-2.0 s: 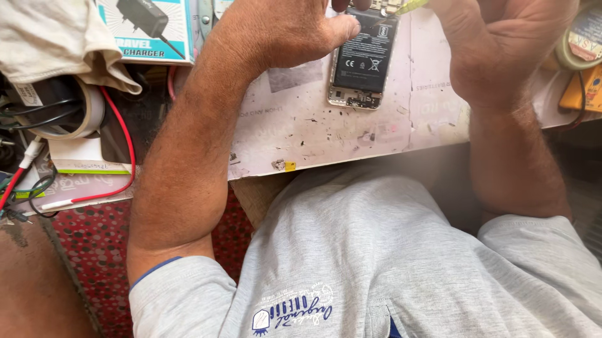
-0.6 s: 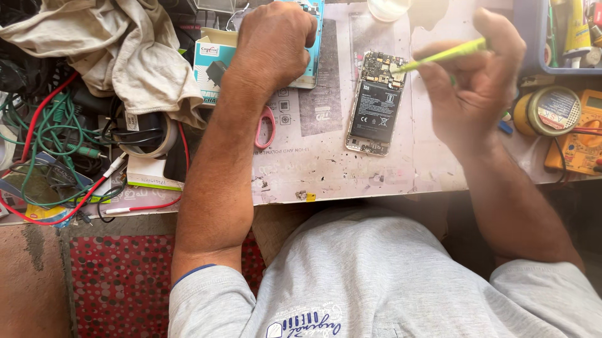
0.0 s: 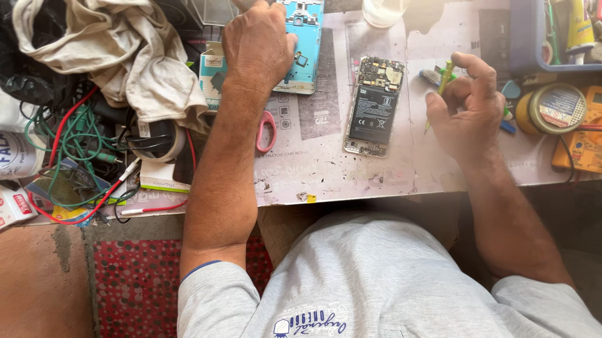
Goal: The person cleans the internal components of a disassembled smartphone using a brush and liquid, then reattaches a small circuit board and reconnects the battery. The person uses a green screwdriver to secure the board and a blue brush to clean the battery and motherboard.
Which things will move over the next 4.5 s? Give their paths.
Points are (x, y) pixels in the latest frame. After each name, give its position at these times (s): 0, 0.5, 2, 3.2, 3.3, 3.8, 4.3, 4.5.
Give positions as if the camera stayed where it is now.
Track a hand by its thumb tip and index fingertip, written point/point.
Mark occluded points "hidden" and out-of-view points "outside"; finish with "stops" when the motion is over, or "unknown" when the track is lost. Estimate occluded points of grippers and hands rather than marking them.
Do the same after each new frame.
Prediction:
lime green screwdriver: (439, 92) (440, 91) hidden (426, 125) stops
small black phone board module: hidden hidden (281, 36) (296, 32) (295, 35) (298, 45) stops
left hand: (292, 37)/(276, 21) (275, 32)/(274, 39) (277, 50)/(272, 14) (306, 11)/(312, 13) (304, 6)/(306, 12) (301, 12)/(310, 25) (298, 4)/(305, 21) (296, 6)/(307, 24)
right hand: (432, 94)/(458, 64) (428, 97)/(452, 67) (285, 33)/(290, 34) (403, 92)/(408, 81) (435, 98)/(438, 91) (484, 106)/(484, 101) (459, 106)/(466, 106) (458, 108)/(462, 104)

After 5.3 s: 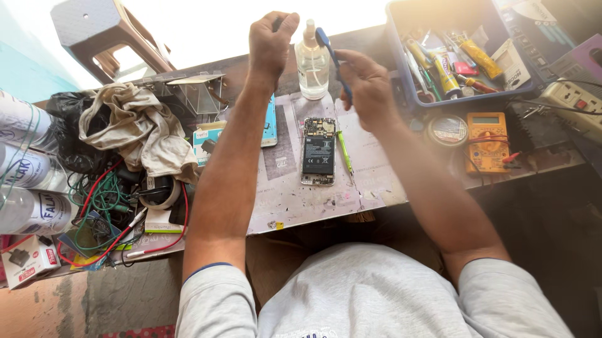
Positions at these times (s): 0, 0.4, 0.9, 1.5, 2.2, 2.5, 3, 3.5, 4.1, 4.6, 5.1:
blue toothbrush: (337, 66) (333, 53) (340, 59) (340, 49) (353, 64) (326, 94) (316, 96) (301, 88) (329, 86) (329, 83) (323, 84)
small black phone board module: hidden hidden hidden hidden hidden (299, 114) (313, 132) (313, 130) (313, 130) (316, 124) (315, 124)
left hand: (294, 16)/(296, 28) (310, 2)/(307, 23) (319, 13)/(312, 15) (304, 6)/(311, 8) (291, 67)/(292, 62) (283, 87)/(315, 102) (297, 92)/(337, 125) (295, 92)/(336, 126) (294, 94)/(337, 123) (297, 90)/(340, 120) (295, 90)/(339, 117)
right hand: (341, 67)/(333, 55) (330, 50)/(321, 42) (334, 52)/(323, 44) (334, 53)/(323, 47) (350, 54)/(335, 52) (350, 120)/(344, 109) (350, 134)/(340, 122) (346, 134)/(336, 125) (346, 137)/(334, 124) (346, 136)/(336, 121) (346, 134)/(339, 121)

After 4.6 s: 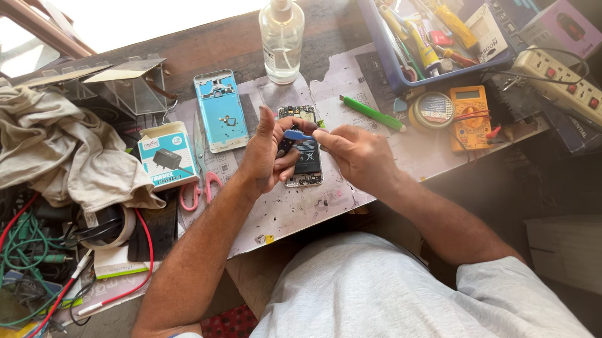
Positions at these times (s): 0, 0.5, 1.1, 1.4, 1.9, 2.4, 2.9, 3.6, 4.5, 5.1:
blue toothbrush: (318, 141) (321, 139) (324, 139) (322, 144) (336, 132) (321, 140) (322, 138) (317, 144) (321, 140) (317, 146)
left hand: (258, 108)/(312, 131) (257, 109)/(310, 127) (256, 114)/(310, 128) (260, 113)/(312, 128) (252, 112)/(309, 124) (252, 113)/(309, 122) (254, 112)/(312, 123) (259, 116)/(312, 127) (264, 117)/(312, 129) (266, 119)/(309, 133)
right hand: (324, 152)/(311, 139) (323, 150)/(314, 138) (326, 148)/(317, 137) (326, 150)/(316, 137) (334, 141)/(328, 128) (323, 142)/(314, 132) (322, 143)/(314, 131) (317, 151)/(311, 139) (318, 148)/(311, 136) (314, 153)/(307, 141)

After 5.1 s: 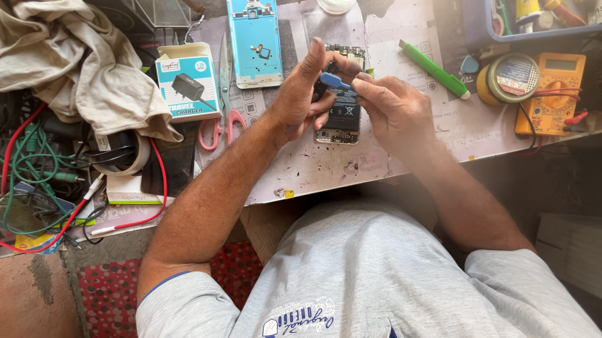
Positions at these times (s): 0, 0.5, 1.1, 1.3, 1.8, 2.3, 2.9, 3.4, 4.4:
blue toothbrush: (361, 92) (360, 92) (362, 92) (363, 92) (362, 93) (361, 92) (363, 94) (365, 91) (368, 82)
left hand: (309, 45)/(353, 74) (310, 47)/(352, 74) (327, 56)/(353, 76) (329, 59)/(353, 77) (343, 71)/(352, 80) (349, 85)/(353, 80) (350, 89)/(353, 80) (345, 83)/(352, 84) (329, 70)/(347, 78)
right hand: (355, 100)/(352, 83) (356, 101)/(353, 83) (355, 101)/(354, 84) (356, 101)/(355, 84) (355, 101)/(353, 85) (355, 102)/(354, 85) (356, 103)/(355, 86) (359, 98)/(360, 84) (365, 89)/(367, 73)

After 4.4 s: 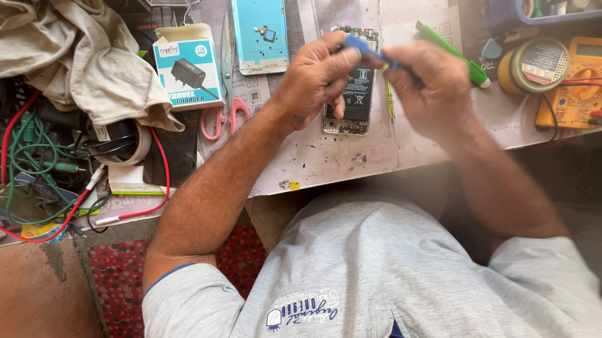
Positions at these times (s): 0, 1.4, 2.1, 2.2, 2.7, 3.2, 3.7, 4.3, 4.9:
blue toothbrush: (390, 62) (382, 68) (369, 68) (362, 86) (354, 87) (399, 47) (387, 59) (388, 57) (383, 28)
small black phone board module: hidden (338, 62) (327, 63) (332, 58) (323, 44) (331, 50) (337, 56) (336, 57) (362, 52)
left hand: (348, 47)/(366, 57) (301, 2)/(366, 46) (299, 3)/(366, 52) outside/(367, 49) outside/(350, 22) outside/(368, 30) outside/(373, 43) (316, 0)/(375, 44) (371, 64)/(377, 37)
right hand: (385, 70)/(390, 52) (387, 71)/(373, 56) (376, 71)/(362, 71) (371, 76)/(356, 74) (363, 92)/(349, 77) (400, 60)/(395, 47) (393, 65)/(382, 49) (391, 67)/(381, 51) (383, 44)/(378, 23)

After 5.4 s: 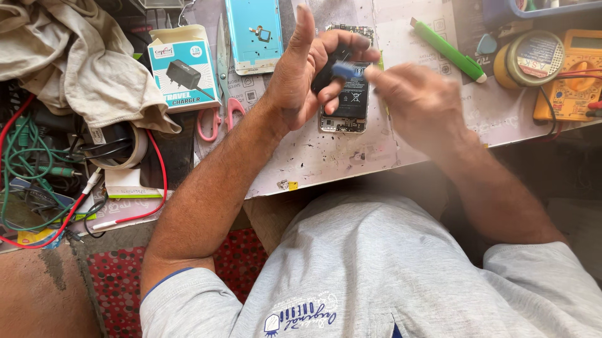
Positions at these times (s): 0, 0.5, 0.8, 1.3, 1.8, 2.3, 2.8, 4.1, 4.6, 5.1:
lime green screwdriver: (383, 89) (383, 89) (383, 89) (383, 89) (383, 89) (383, 89) (383, 89) (383, 89) (383, 78) (420, 48)
blue toothbrush: (379, 78) (371, 80) (359, 92) (363, 86) (387, 67) (380, 71) (359, 98) (461, 79) stops
small black phone board module: (331, 69) (330, 70) (331, 72) (333, 72) (331, 74) (331, 74) (332, 76) (338, 57) (359, 73) (362, 96)
left hand: (295, 8)/(364, 47) (295, 16)/(364, 52) (300, 24)/(365, 58) (299, 26)/(364, 60) (297, 26)/(364, 51) (293, 14)/(361, 44) (304, 20)/(364, 52) (335, 50)/(351, 38) (353, 75)/(358, 48) (364, 92)/(364, 43)
right hand: (382, 87)/(373, 70) (378, 86)/(363, 75) (370, 88)/(350, 82) (372, 84)/(357, 78) (387, 77)/(377, 65) (386, 82)/(376, 70) (365, 96)/(349, 91) (377, 109)/(388, 88) (386, 105)/(394, 91) (389, 111)/(389, 75)

